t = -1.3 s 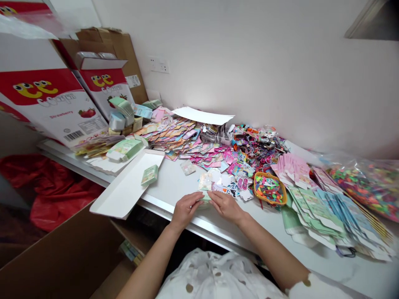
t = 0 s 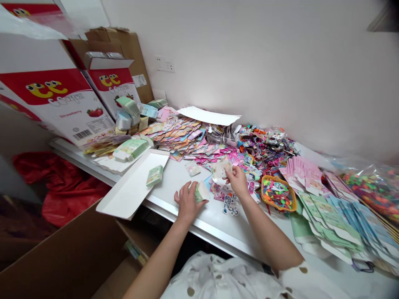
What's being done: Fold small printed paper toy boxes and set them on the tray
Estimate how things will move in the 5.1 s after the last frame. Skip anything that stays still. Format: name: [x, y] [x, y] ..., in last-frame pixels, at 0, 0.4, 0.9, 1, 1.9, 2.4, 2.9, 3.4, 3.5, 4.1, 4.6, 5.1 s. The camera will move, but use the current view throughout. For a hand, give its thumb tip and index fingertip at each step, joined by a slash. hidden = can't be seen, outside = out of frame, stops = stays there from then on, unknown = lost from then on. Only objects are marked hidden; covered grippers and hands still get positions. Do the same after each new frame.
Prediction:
green printed paper box: [201, 194] [212, 195] [209, 193] [212, 194] [225, 198] [224, 196] [226, 194] [234, 195] [233, 195] [230, 193] [222, 192] [220, 191]
left hand: [205, 199]/[198, 183] [211, 200]/[207, 185] [216, 200]/[206, 184] [218, 200]/[209, 184] [224, 204]/[225, 187] [229, 202]/[222, 184] [231, 202]/[224, 184] [239, 200]/[231, 182] [236, 200]/[231, 183] [236, 201]/[227, 184] [229, 198]/[219, 182] [226, 198]/[218, 182]
right hand: [223, 171]/[224, 171] [221, 193]/[216, 191] [239, 189]/[237, 186] [249, 188]/[245, 188] [229, 198]/[226, 201] [272, 193]/[270, 196] [279, 188]/[277, 188] [241, 188]/[240, 188] [239, 191]/[235, 192] [270, 162]/[268, 157] [259, 168]/[257, 166] [270, 160]/[268, 162]

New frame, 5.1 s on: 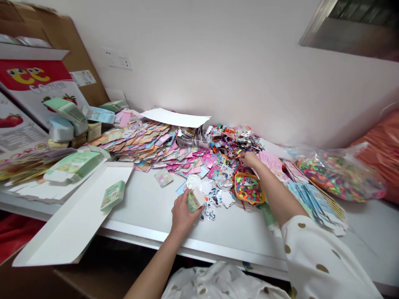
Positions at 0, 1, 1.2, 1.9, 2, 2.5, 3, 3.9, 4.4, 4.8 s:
green printed paper box: [195, 200] [195, 193] [190, 198] [187, 198] [185, 199] [181, 203] [180, 211] [177, 210] [178, 211] [178, 213]
small wrapped green trinket: hidden hidden [192, 197] [191, 187] [189, 191] [181, 205] [174, 211] hidden hidden hidden
left hand: [201, 206]/[191, 190] [201, 198]/[189, 185] [194, 203]/[183, 190] [193, 202]/[175, 195] [192, 202]/[176, 194] [188, 205]/[169, 197] [169, 211]/[173, 203] [169, 210]/[171, 206] [169, 212]/[171, 207] [169, 218]/[174, 212]
right hand: [241, 159]/[240, 161] [200, 188]/[198, 188] [196, 200]/[190, 196] [192, 189]/[193, 187] [191, 194]/[190, 191] [185, 204]/[184, 202] [180, 209]/[181, 206] [181, 210]/[174, 206] [180, 210]/[176, 206] [182, 215]/[175, 211]

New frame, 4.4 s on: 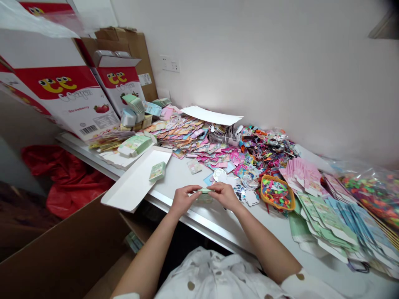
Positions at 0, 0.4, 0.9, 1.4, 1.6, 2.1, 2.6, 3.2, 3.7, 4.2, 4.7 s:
green printed paper box: [204, 195] [204, 197] [206, 198] [166, 177] stops
green printed paper box: hidden hidden hidden hidden [314, 211] [237, 204] [212, 186] [206, 199] stops
left hand: [201, 192]/[202, 189] [200, 197]/[204, 193] [208, 204]/[205, 191] [197, 175]/[187, 162] [215, 188]/[209, 176] [231, 199]/[238, 188] [206, 183]/[211, 183] [202, 192]/[205, 191] [203, 193]/[203, 191] stops
right hand: [209, 193]/[206, 189] [210, 198]/[205, 193] [211, 196]/[204, 189] [284, 191]/[286, 190] [315, 207]/[331, 212] [245, 195]/[237, 194] [210, 193]/[210, 188] [216, 192]/[207, 194] [211, 196]/[208, 193] [213, 198]/[210, 197] [213, 195]/[207, 190]

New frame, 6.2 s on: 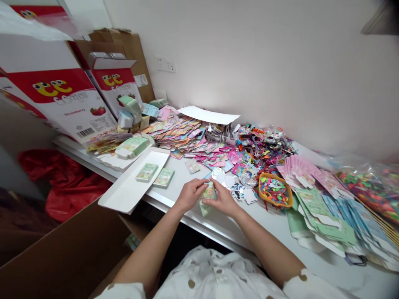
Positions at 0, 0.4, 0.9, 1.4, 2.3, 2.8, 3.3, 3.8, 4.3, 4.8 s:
green printed paper box: [207, 198] [205, 201] [206, 200] [206, 197] [201, 204] [198, 208] [208, 186] [216, 190] [208, 185] [179, 181]
left hand: [207, 186]/[210, 182] [209, 191]/[209, 187] [207, 191]/[208, 188] [206, 190]/[207, 185] [201, 186]/[202, 184] [206, 188]/[204, 188] [215, 197]/[208, 174] [222, 199]/[218, 178] [212, 191]/[207, 176] [188, 189]/[178, 175]
right hand: [205, 199]/[208, 180] [200, 209]/[209, 183] [204, 209]/[206, 191] [206, 203]/[210, 181] [209, 192]/[207, 182] [207, 195]/[205, 191] [209, 192]/[206, 191] [224, 188]/[219, 192] [234, 183]/[233, 179] [192, 170]/[198, 165]

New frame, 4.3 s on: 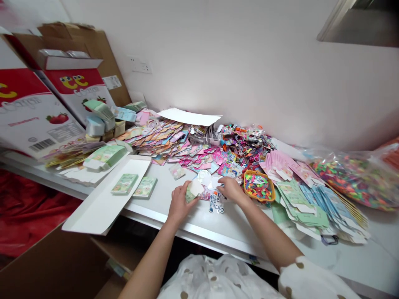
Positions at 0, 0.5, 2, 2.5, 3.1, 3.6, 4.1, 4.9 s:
green printed paper box: [193, 191] [161, 191] [190, 199] [195, 203] [194, 199] [196, 199] [202, 203] [199, 201]
small pale packet with pink print: [178, 171] [175, 170] [203, 197] hidden hidden hidden hidden hidden
blue and white cartoon sticker: hidden hidden hidden hidden [220, 190] [219, 187] [209, 202] [207, 194]
left hand: [198, 196]/[191, 182] [171, 198]/[160, 184] [191, 206]/[187, 190] [200, 210]/[193, 192] [199, 208]/[189, 190] [201, 206]/[192, 189] [199, 209]/[200, 192] [205, 210]/[196, 191]
right hand: [220, 185]/[218, 181] [176, 176]/[183, 171] [210, 192]/[208, 195] [206, 202]/[201, 203] [225, 192]/[221, 186] [226, 184]/[226, 185] [211, 198]/[207, 200] [216, 188]/[215, 191]

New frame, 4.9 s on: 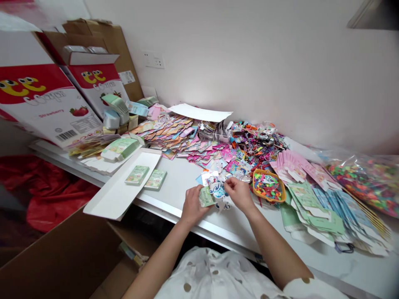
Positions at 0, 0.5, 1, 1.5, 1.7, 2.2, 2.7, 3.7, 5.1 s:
green printed paper box: [206, 196] [205, 195] [210, 195] [212, 189] [215, 189] [223, 188] [227, 187] [220, 186] [216, 184]
blue and white cartoon sticker: [218, 189] [225, 178] [225, 178] hidden hidden hidden hidden hidden hidden
left hand: [212, 205]/[204, 186] [211, 202]/[201, 185] [212, 202]/[207, 186] [219, 197]/[206, 181] [221, 197]/[211, 180] [228, 196]/[220, 178] [232, 195]/[225, 178] [223, 192]/[216, 177] [220, 189]/[210, 176]
right hand: [225, 184]/[223, 187] [227, 180]/[229, 171] [214, 190]/[213, 192] [262, 187]/[260, 188] [262, 184]/[259, 185] [271, 178]/[270, 177] [268, 174]/[266, 174] [245, 175]/[244, 175] [222, 180]/[216, 178]

